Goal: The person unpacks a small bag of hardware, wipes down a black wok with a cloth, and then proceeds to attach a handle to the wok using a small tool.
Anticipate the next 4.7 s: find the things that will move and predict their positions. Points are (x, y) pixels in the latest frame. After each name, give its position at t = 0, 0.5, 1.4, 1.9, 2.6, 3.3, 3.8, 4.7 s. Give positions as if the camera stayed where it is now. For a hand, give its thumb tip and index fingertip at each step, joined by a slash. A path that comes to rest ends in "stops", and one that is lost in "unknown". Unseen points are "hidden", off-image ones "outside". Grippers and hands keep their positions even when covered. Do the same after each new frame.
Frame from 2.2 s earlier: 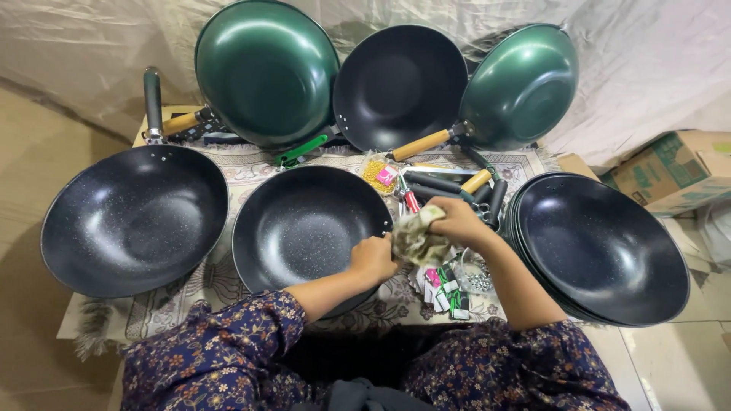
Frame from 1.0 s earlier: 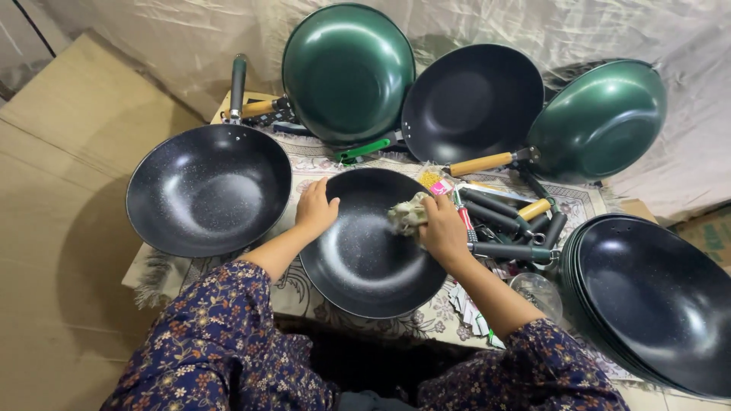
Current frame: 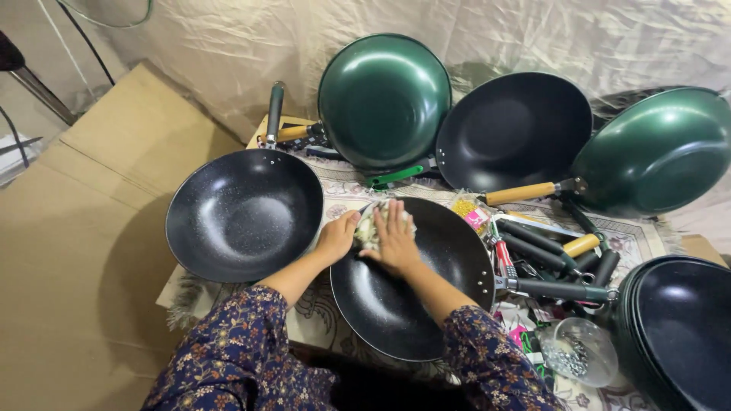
stained pale cloth: (377, 226) (372, 310) (365, 264) (420, 298) (392, 217) (445, 228) (401, 313) (346, 233)
left hand: (356, 213)/(358, 215) (351, 217)/(353, 216) (352, 217)/(355, 215) (354, 217)/(356, 216) (358, 228)/(355, 214) (355, 226)/(353, 212) (356, 225)/(354, 212) (327, 199)/(350, 211)
right hand: (357, 256)/(375, 208) (370, 333)/(359, 298) (344, 283)/(352, 241) (416, 329)/(413, 287) (407, 223)/(380, 196) (454, 237)/(442, 212) (392, 343)/(405, 296) (341, 251)/(346, 213)

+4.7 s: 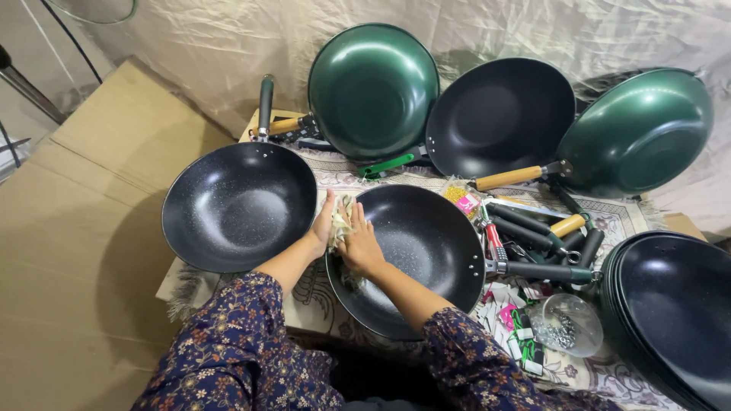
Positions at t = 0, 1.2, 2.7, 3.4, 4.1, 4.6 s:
stained pale cloth: (342, 224) (380, 239) (353, 274) (483, 296) (456, 287) (533, 259)
left hand: (322, 191)/(344, 202) (347, 227)/(343, 210) (344, 224)/(340, 210) (347, 225)/(343, 212) (355, 217)/(359, 195) (391, 208)/(396, 192)
right hand: (337, 242)/(341, 204) (374, 262)/(378, 222) (340, 297)/(340, 261) (481, 288)/(476, 288) (467, 297)/(469, 294) (556, 277)/(546, 262)

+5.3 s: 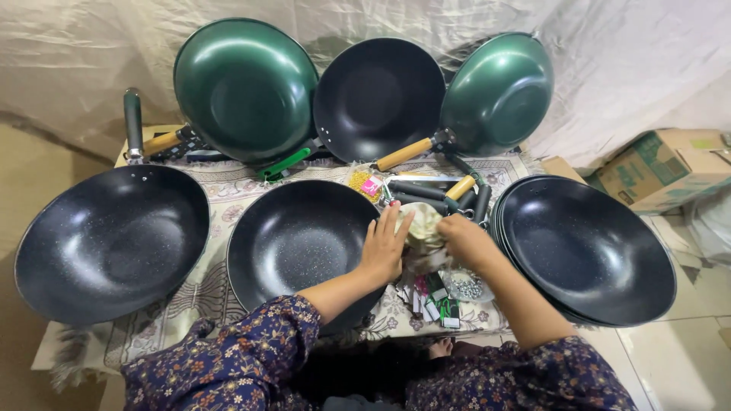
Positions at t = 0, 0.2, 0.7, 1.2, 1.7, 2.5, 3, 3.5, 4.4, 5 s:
black wok with green outside and dark handle: (306, 253) (306, 253) (306, 255) (307, 258) (305, 259) (309, 257) (310, 258) (307, 258) (295, 259) (313, 272)
stained pale cloth: (421, 232) (440, 227) (422, 234) (440, 240) (442, 227) (420, 235) (446, 215) (439, 235) (488, 197) (475, 141)
left hand: (393, 254)/(411, 210) (396, 251)/(414, 225) (404, 238)/(422, 213) (400, 237)/(420, 212) (421, 251)/(424, 212) (404, 230)/(405, 226) (406, 241)/(404, 206) (407, 247)/(409, 233) (416, 224)/(403, 205) (373, 175)/(380, 165)
right hand: (457, 243)/(441, 230) (484, 234)/(469, 220) (446, 247)/(429, 232) (481, 244)/(465, 225) (461, 219)/(453, 200) (439, 246)/(426, 230) (458, 209)/(458, 201) (477, 235)/(456, 229) (502, 177)/(502, 174) (484, 114)/(482, 93)

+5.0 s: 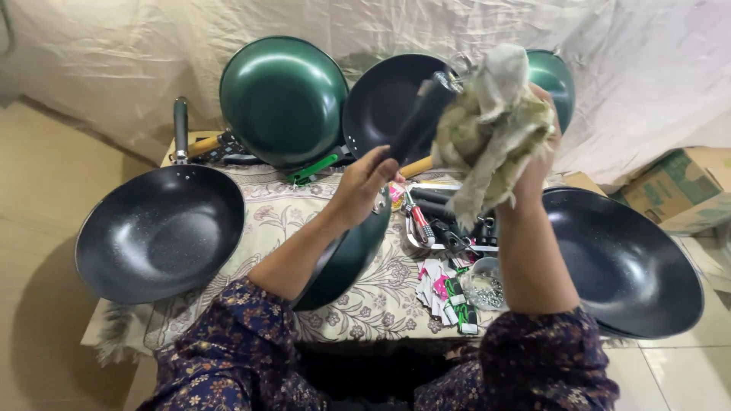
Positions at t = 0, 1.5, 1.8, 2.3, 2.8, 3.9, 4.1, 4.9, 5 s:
black wok with green outside and dark handle: (343, 245) (313, 232) (321, 226) (310, 236) (320, 220) (313, 224) (315, 223) (328, 224) (329, 224)
stained pale cloth: (493, 131) (354, 176) (399, 170) (330, 168) (295, 261) (369, 144) (387, 177) (367, 202) (363, 206)
left hand: (399, 163)/(405, 156) (336, 166)/(339, 147) (330, 161)/(335, 145) (334, 154)/(335, 141) (313, 149)/(318, 134) (318, 161)/(327, 146) (315, 156)/(323, 142) (306, 148)/(307, 135) (309, 144)/(309, 132)
right hand: (502, 107)/(500, 88) (351, 172)/(365, 151) (404, 171)/(401, 174) (342, 172)/(322, 156) (302, 290)/(291, 269) (384, 157)/(375, 152) (393, 185)/(385, 184) (382, 253)/(363, 257) (383, 256)/(361, 260)

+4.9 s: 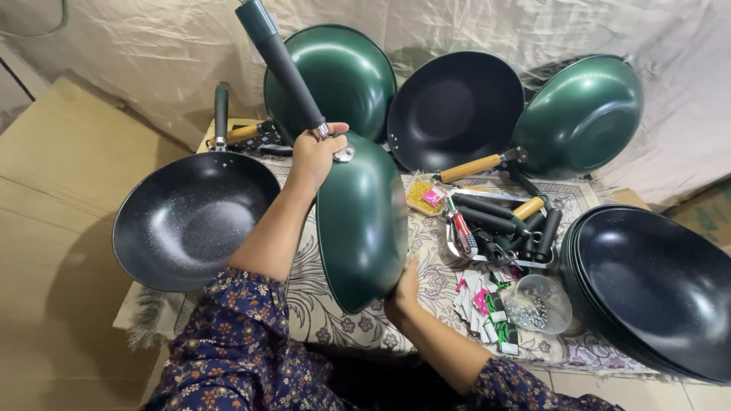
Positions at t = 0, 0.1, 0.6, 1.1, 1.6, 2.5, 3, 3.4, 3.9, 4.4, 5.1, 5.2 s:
black wok with green outside and dark handle: (361, 223) (362, 222) (362, 217) (368, 224) (374, 225) (376, 197) (384, 208) (381, 207) (380, 200) (379, 198) stops
stained pale cloth: (402, 204) (399, 208) (379, 235) (388, 148) (413, 186) (368, 212) (428, 171) (410, 160) (453, 156) (436, 213) (319, 246) (330, 236)
left hand: (346, 142)/(347, 129) (349, 139)/(350, 126) (346, 141)/(346, 124) (358, 145)/(360, 127) (357, 146)/(359, 128) (352, 153)/(357, 139) (383, 169)/(379, 152) (388, 172)/(375, 157) (378, 160)/(360, 136) (368, 153)/(346, 129) stops
right hand: (412, 255)/(391, 257) (413, 258)/(389, 260) (373, 268)/(374, 228) (406, 163)/(405, 145) (414, 197)/(421, 191) (375, 245)/(368, 195) (435, 173)/(437, 159) (410, 160)/(412, 154) (455, 162)/(456, 152) (417, 226)/(432, 219) (308, 242)/(306, 245) (312, 224)/(312, 224)

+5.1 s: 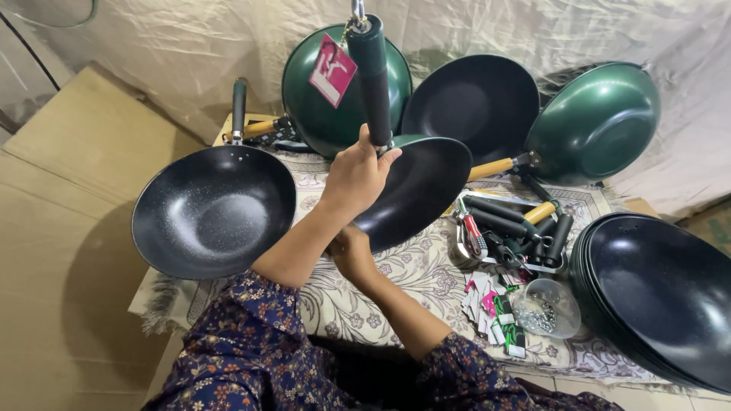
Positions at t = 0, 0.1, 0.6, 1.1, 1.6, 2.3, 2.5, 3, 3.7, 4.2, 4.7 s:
black wok with green outside and dark handle: (402, 194) (405, 195) (395, 196) (396, 194) (395, 197) (400, 197) (408, 205) (410, 209) (404, 205) (362, 187) (276, 189)
stained pale cloth: (338, 243) (350, 234) (403, 193) (380, 247) (444, 266) (449, 275) stops
left hand: (398, 152)/(370, 130) (399, 153)/(371, 130) (396, 153)/(368, 133) (393, 150)/(368, 132) (392, 150)/(365, 132) (397, 159)/(369, 129) (393, 174)/(384, 147) (352, 182)/(375, 163) (336, 194)/(331, 206) (282, 172)/(262, 172) (182, 189)/(163, 179)
right hand: (325, 239)/(325, 243) (331, 222)/(332, 222) (389, 193)/(408, 181) (387, 268)/(398, 258) (458, 245)/(459, 243) (449, 194)/(486, 172) (453, 181)/(479, 145) (469, 187)/(467, 170) (468, 199)/(473, 191) (451, 187)/(449, 195) (369, 180)/(377, 165)

